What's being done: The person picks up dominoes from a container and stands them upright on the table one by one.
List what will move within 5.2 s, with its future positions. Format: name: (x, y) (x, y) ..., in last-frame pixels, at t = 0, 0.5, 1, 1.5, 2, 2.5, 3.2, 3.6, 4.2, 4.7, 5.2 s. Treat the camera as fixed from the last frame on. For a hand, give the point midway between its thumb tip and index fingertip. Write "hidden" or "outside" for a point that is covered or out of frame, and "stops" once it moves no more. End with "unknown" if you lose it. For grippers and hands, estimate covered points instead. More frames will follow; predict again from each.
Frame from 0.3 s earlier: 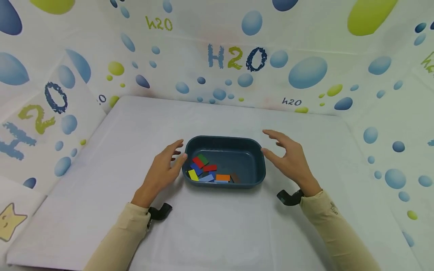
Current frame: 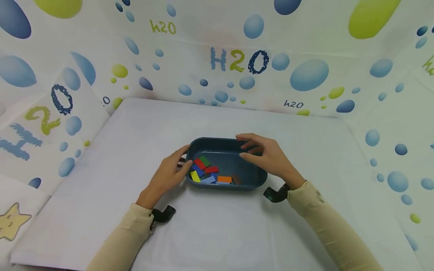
right hand: (234, 146) (214, 154) (208, 166) (207, 174) (210, 176) (212, 177) (211, 179) (211, 181) stops

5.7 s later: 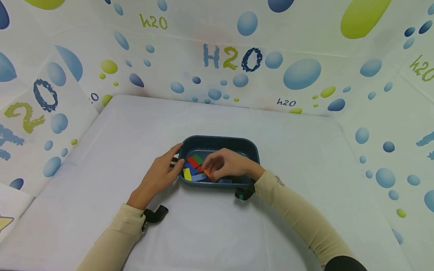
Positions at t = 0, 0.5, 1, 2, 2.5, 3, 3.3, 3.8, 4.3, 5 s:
orange domino: (210, 175) (218, 164) (226, 158) (255, 148) (266, 141) (266, 141) (266, 143) (264, 145) stops
right hand: (202, 174) (210, 160) (218, 155) (249, 144) (261, 138) (261, 139) (260, 141) (259, 143) stops

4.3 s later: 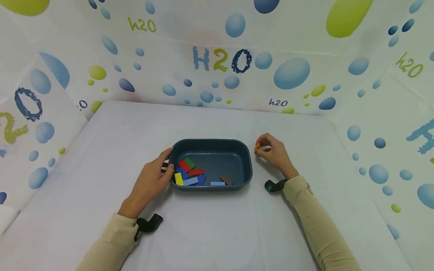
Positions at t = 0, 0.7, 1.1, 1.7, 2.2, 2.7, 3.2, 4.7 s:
right hand: (252, 147) (253, 146) (257, 138) (227, 134) (194, 144) (182, 155) (181, 163) (185, 161)

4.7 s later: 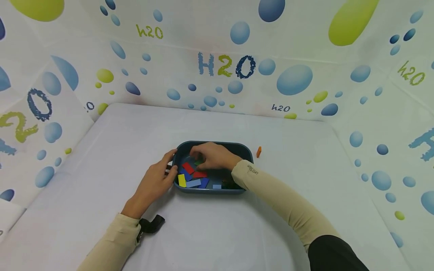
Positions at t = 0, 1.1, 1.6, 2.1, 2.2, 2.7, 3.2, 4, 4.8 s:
green domino: (195, 162) (195, 161) (196, 158) (200, 152) (201, 151) (209, 146) (226, 142) (245, 141) (261, 142)
right hand: (188, 164) (190, 163) (191, 159) (194, 154) (195, 152) (204, 147) (219, 141) (239, 140) (255, 141)

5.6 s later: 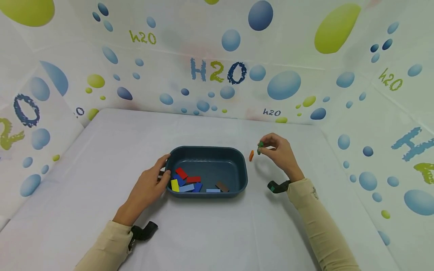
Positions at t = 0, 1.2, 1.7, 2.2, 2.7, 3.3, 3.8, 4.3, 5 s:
right hand: (254, 145) (253, 153) (252, 155) (252, 155) (252, 155) (260, 149) (254, 147) (230, 149) (201, 150)

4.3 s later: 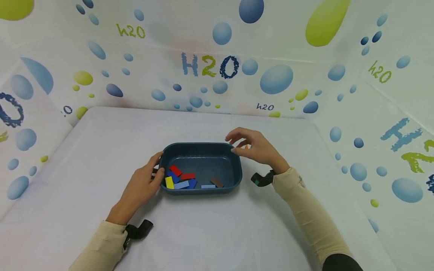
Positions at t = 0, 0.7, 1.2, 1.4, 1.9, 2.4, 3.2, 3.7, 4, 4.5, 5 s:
red domino: (188, 176) (188, 176) (188, 176) (188, 176) (188, 176) (186, 176) (186, 174) (186, 169) (188, 164) (193, 155) (197, 149)
right hand: (224, 145) (195, 147) (183, 157) (181, 162) (180, 170) (179, 174) (180, 175) (181, 171) (182, 166) (187, 158) (192, 152)

